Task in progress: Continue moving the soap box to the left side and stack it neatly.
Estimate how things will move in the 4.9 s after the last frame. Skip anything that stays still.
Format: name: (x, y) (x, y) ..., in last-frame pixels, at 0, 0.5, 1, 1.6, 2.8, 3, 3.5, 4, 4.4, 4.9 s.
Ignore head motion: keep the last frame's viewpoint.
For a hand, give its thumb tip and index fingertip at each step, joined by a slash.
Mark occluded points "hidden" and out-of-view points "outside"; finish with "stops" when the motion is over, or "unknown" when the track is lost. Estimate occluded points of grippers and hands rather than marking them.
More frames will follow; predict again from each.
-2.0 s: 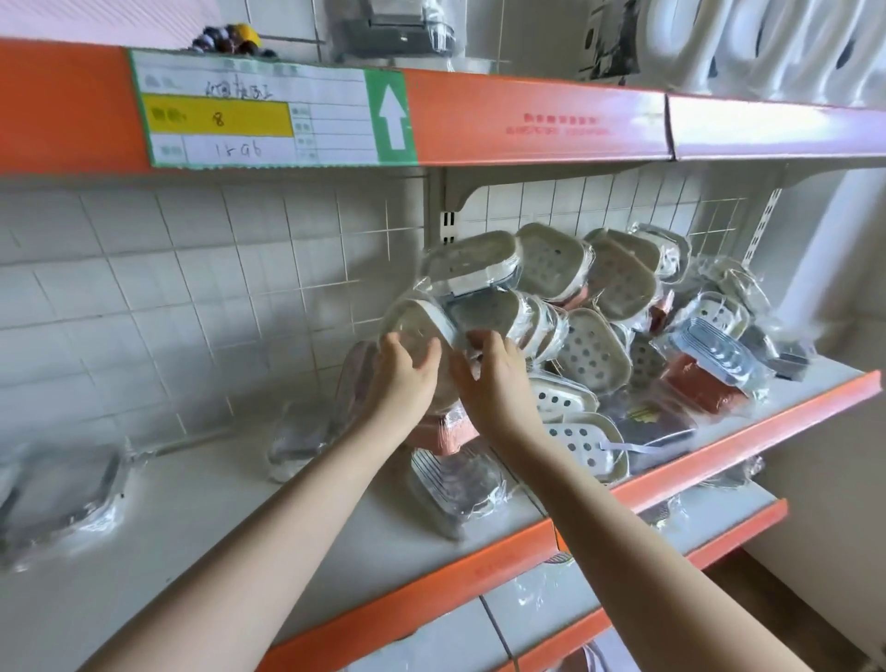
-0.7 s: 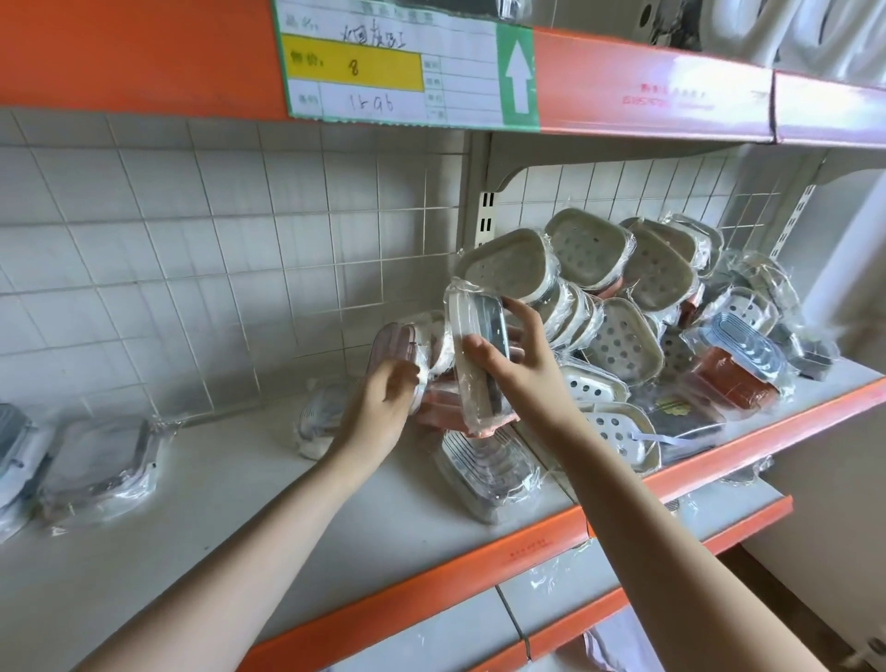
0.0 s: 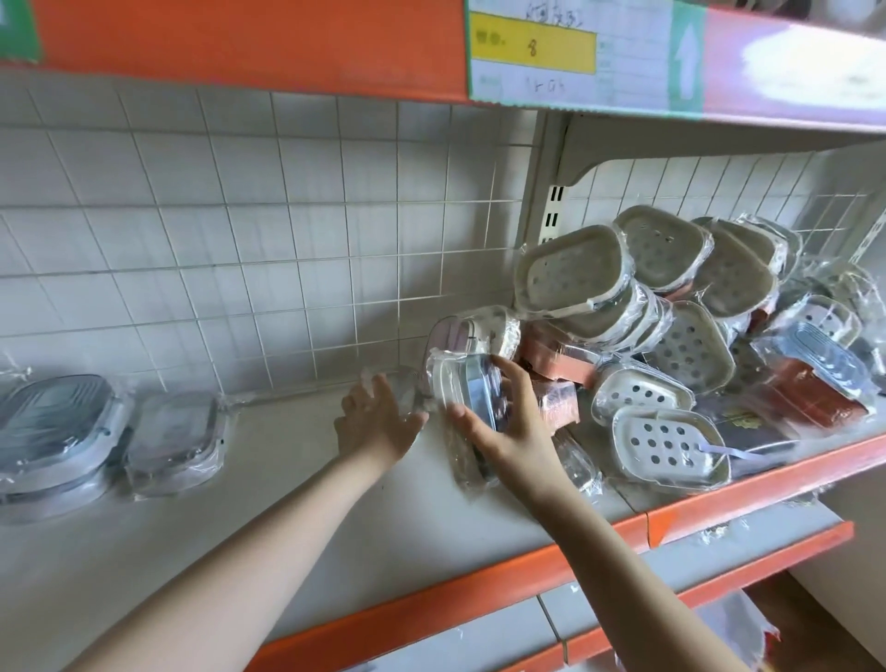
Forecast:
blue-lidded soap box: (468, 409) (425, 444) (397, 458) (369, 495) (268, 519) (263, 517) (202, 547) stops
clear gray-lidded soap box: (393, 398) (358, 417) (322, 452) (251, 520) (96, 566) (67, 571) outside outside (43, 520) (151, 428)
left hand: (420, 404)/(375, 370) (388, 413)/(359, 393) (352, 465)/(304, 440) (280, 527)/(214, 490) (132, 587)/(51, 591) (116, 600)/(17, 582) outside/(23, 539) outside (69, 574)/(50, 458) (154, 464)/(135, 392)
right hand: (449, 408)/(484, 357) (404, 443)/(439, 390) (374, 453)/(410, 398) (342, 493)/(381, 432) (254, 536)/(306, 483) (254, 537)/(298, 493) outside/(94, 557) outside/(66, 555) (67, 563)/(133, 460) (153, 473)/(194, 408)

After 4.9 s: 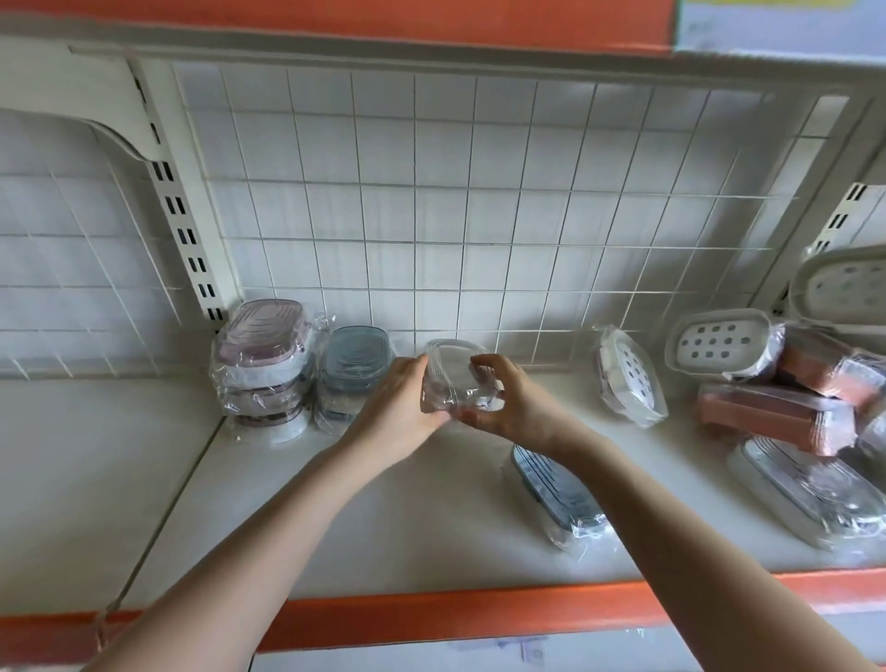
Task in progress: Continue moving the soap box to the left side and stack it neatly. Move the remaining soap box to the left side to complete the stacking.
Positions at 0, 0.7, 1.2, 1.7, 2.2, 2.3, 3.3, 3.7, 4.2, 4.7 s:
blue-lidded soap box: (561, 496) (561, 496) (563, 474) (566, 474) (572, 458) (560, 441) (362, 337) stops
clear gray-lidded soap box: (458, 380) (439, 367) stops
left hand: (449, 410)/(432, 348) (421, 411)/(418, 370) (516, 451)/(507, 423) (536, 510)/(513, 466) (543, 496)/(531, 432) (539, 485)/(521, 417) (345, 364)/(339, 325) (329, 370)/(328, 334) (449, 355)/(460, 346) (574, 374)/(577, 366)
right hand: (451, 418)/(469, 368) (437, 401)/(457, 354) (552, 450)/(555, 424) (541, 520)/(578, 440) (558, 504)/(585, 436) (555, 489)/(577, 420) (362, 372)/(377, 320) (361, 376)/(379, 323) (488, 384)/(502, 361) (645, 389)/(659, 368)

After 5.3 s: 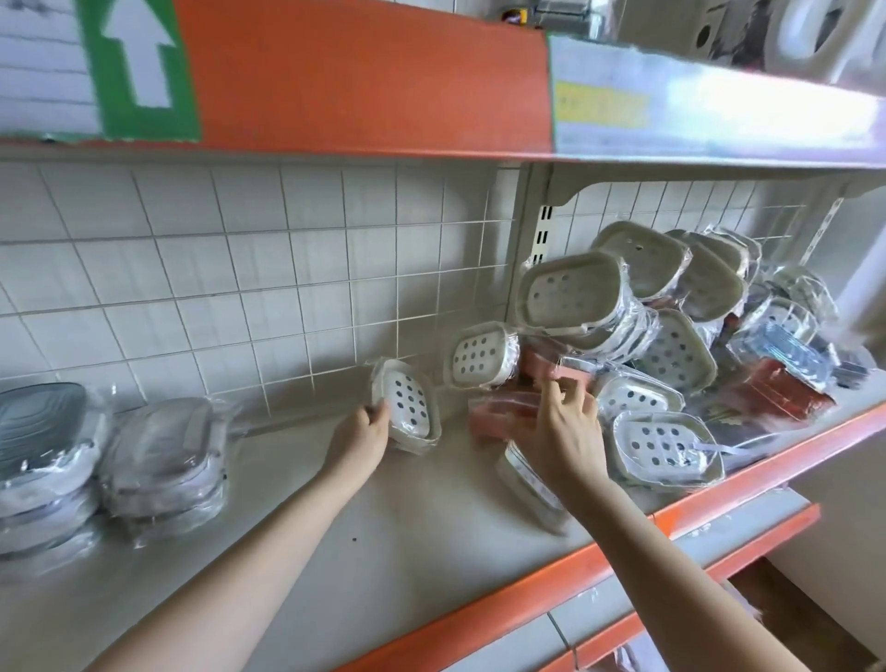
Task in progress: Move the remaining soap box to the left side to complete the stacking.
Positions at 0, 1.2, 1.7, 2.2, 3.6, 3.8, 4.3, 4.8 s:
purple-lidded soap box: (406, 405) (404, 419) (404, 419) (404, 419) (322, 489) (319, 492) (325, 485) (268, 544)
blue-lidded soap box: (570, 294) (572, 328) (529, 344) (515, 345) (423, 463) (419, 471) (422, 471) (384, 498)
left hand: (383, 399)/(380, 434) (559, 356)/(550, 343) (543, 331)/(535, 360) (484, 367)/(492, 383) (297, 499)/(288, 512) (299, 517)/(288, 505) (362, 496)/(298, 472) (301, 576)/(238, 543)
right hand: (500, 415)/(550, 380) (596, 387)/(607, 391) (561, 364)/(559, 357) (513, 341)/(547, 321) (402, 478)/(432, 447) (395, 488)/(429, 455) (395, 521)/(428, 469) (361, 545)/(386, 477)

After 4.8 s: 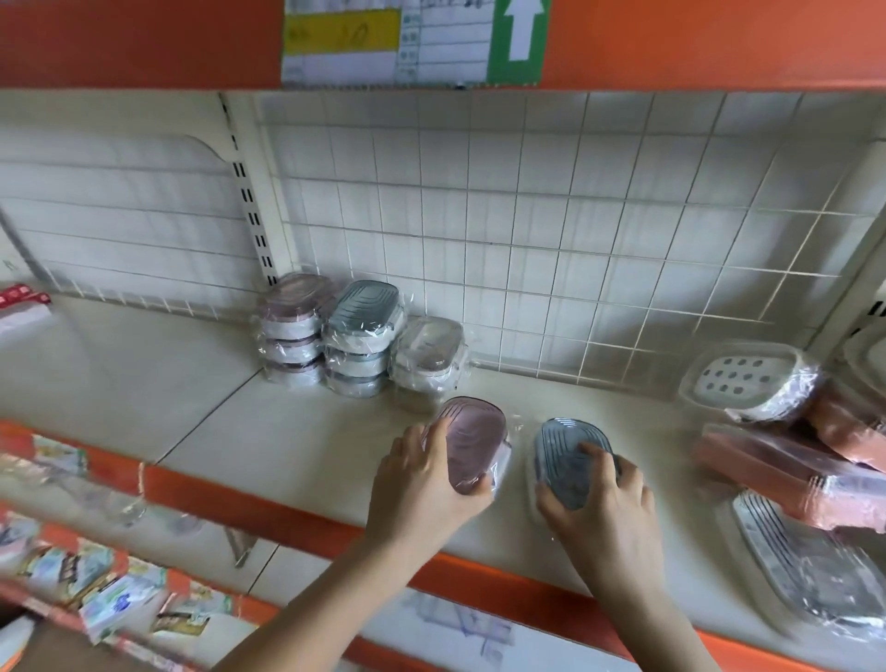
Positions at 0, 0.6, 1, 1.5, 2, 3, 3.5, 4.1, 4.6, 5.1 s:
purple-lidded soap box: (469, 446) (352, 434) (277, 415) (244, 407) (230, 412) (230, 412) (230, 412) (230, 412) (236, 408) (236, 415)
blue-lidded soap box: (572, 467) (455, 454) (360, 433) (325, 425) (333, 433) (331, 281) (348, 287) (314, 281) stops
left hand: (484, 481)/(451, 434) (361, 465)/(332, 423) (284, 445)/(268, 403) (260, 431)/(243, 401) (311, 451)/(318, 432) (326, 310)/(323, 259) (338, 304)/(336, 265) (288, 285)/(295, 275) (229, 381)/(234, 374) (211, 400)/(232, 399)
right hand: (537, 491)/(580, 449) (424, 475)/(468, 436) (328, 454)/(384, 426) (289, 442)/(360, 417) (317, 489)/(371, 411) (324, 322)/(369, 281) (344, 314)/(388, 280) (306, 306)/(343, 278) (207, 420)/(280, 385) (227, 456)/(281, 384)

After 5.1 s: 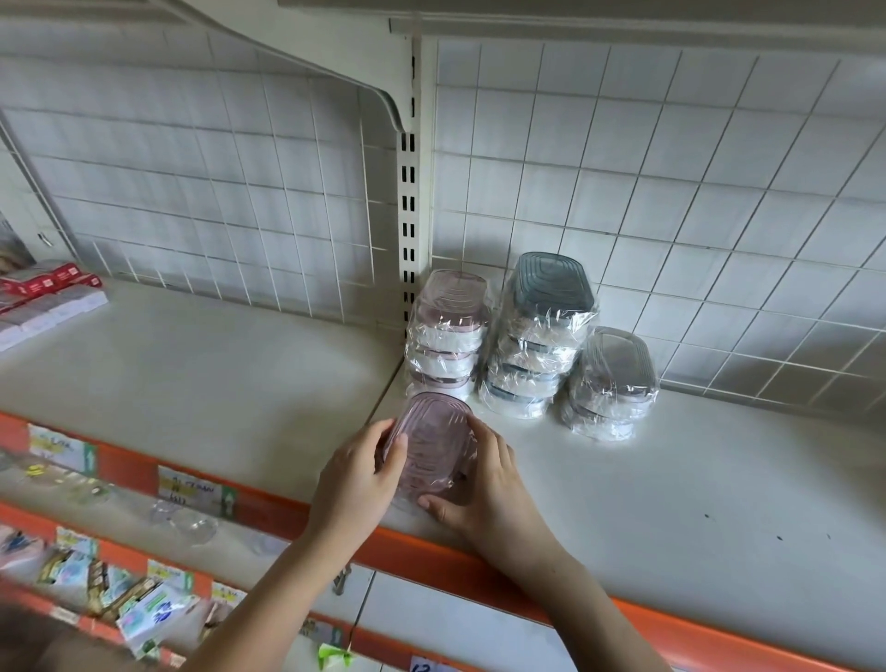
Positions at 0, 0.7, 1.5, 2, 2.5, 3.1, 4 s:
purple-lidded soap box: (431, 450) (419, 402) (447, 280) (454, 280) stops
left hand: (404, 433)/(400, 424) (359, 383)/(374, 364) (429, 302)/(428, 255) (430, 296)/(430, 256) (435, 299)/(434, 263) (418, 282)/(426, 260) (680, 375)/(697, 368)
right hand: (419, 499)/(462, 409) (395, 475)/(446, 369) (435, 288)/(473, 272) (444, 289)/(474, 264) (516, 315)/(554, 279) (508, 309)/(547, 273) (746, 393)/(756, 376)

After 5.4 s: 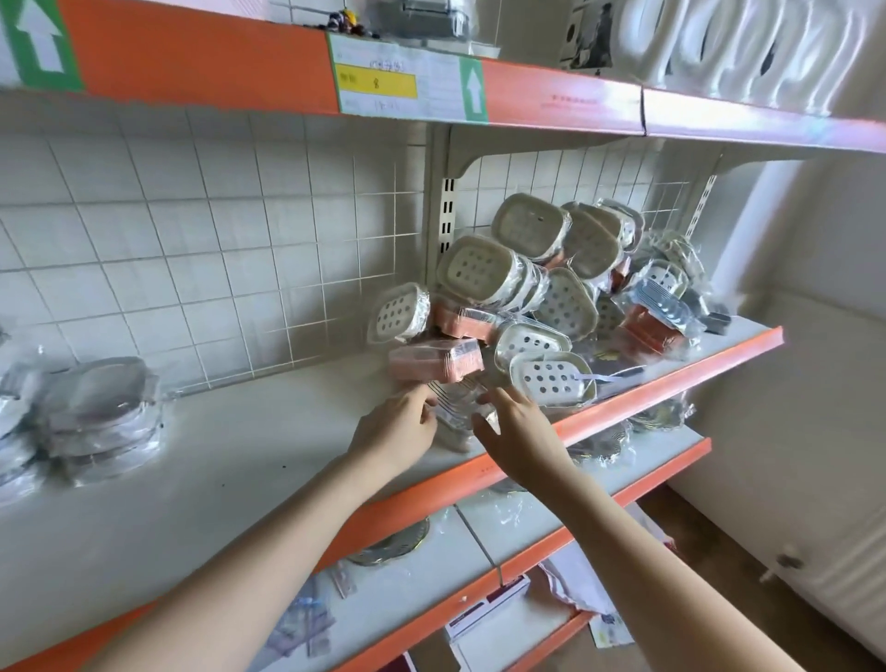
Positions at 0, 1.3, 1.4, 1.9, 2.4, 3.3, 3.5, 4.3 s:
salmon-pink rectangular soap box: (435, 360) (440, 372) (436, 373) (377, 394) (379, 412) (358, 425) (321, 439) (152, 502)
clear ribbed-lid soap box: (460, 410) (460, 410) (460, 410) (449, 403) (448, 405) (436, 421) (415, 436) (272, 462)
left hand: (431, 406)/(435, 397) (428, 395)/(429, 352) (423, 402)/(428, 351) (360, 428)/(361, 373) (371, 427)/(369, 399) (370, 400)/(333, 391) (331, 417)/(286, 406) (178, 502)/(120, 472)
right hand: (476, 416)/(481, 402) (448, 372)/(464, 349) (442, 383)/(461, 355) (426, 426)/(454, 397) (428, 438)/(452, 402) (418, 417)/(423, 394) (396, 429)/(401, 406) (245, 468)/(277, 426)

